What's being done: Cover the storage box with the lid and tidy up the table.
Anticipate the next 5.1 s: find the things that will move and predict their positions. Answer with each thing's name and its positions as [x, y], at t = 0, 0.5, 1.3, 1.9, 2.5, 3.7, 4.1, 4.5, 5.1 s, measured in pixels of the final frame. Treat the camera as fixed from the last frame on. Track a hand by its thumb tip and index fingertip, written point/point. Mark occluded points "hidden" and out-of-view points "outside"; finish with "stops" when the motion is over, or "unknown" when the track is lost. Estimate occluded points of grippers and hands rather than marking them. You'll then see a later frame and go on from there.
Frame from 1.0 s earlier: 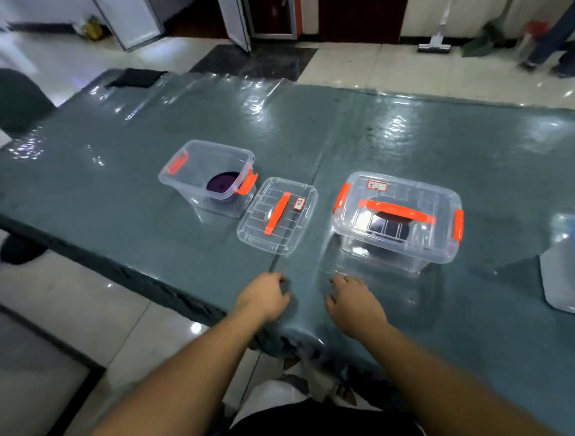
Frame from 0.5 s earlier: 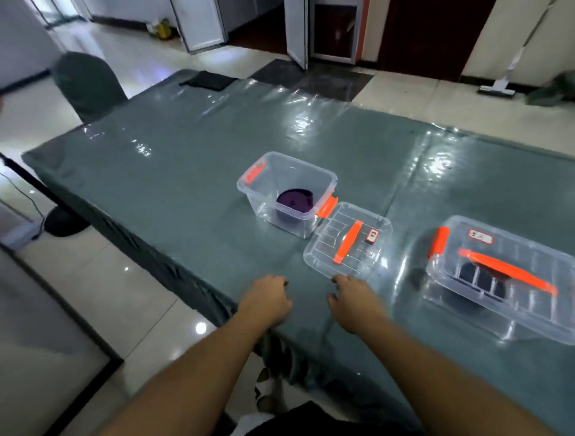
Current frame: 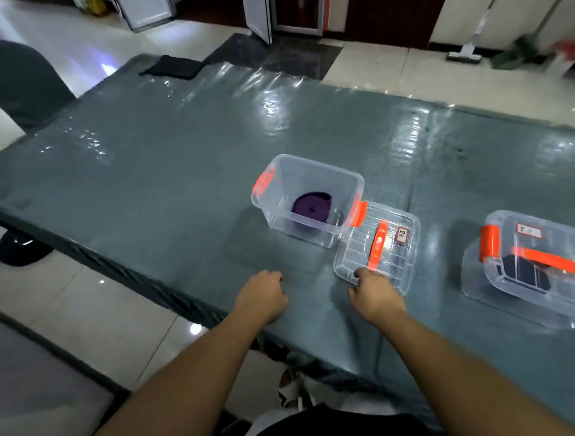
clear plastic lid with orange handle: [378, 246] [378, 246] [378, 246] [383, 246] [395, 260] [311, 188] stops
left hand: [282, 292]/[279, 278] [308, 269]/[305, 257] [288, 256]/[295, 252] [296, 261]/[300, 255] [300, 251]/[306, 247] [266, 178]/[264, 177] [262, 179]/[264, 178] [265, 177]/[263, 175] [266, 179]/[265, 171]
right hand: [354, 287]/[357, 281] [381, 265]/[384, 263] [365, 253]/[377, 257] [380, 244]/[387, 246] [391, 257]/[396, 263] [308, 189]/[309, 181] [333, 191]/[333, 180] [353, 201]/[362, 194] [352, 203]/[357, 210]

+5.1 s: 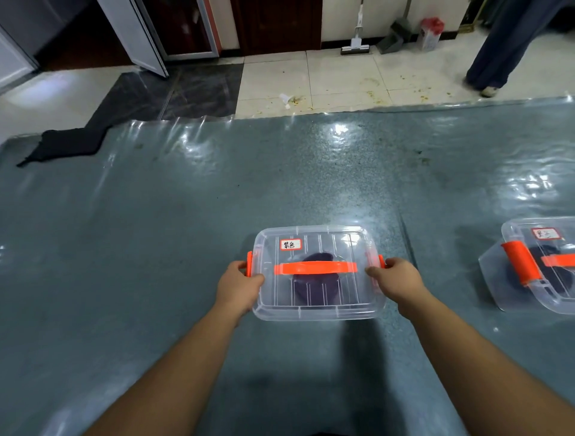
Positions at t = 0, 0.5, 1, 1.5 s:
left hand: [260, 277]/[253, 266] [253, 277]/[259, 281] [254, 275]/[261, 279] [255, 273]/[261, 274]
right hand: [370, 269]/[375, 271] [369, 270]/[371, 267] [373, 268]/[371, 262] [373, 267]/[371, 255]

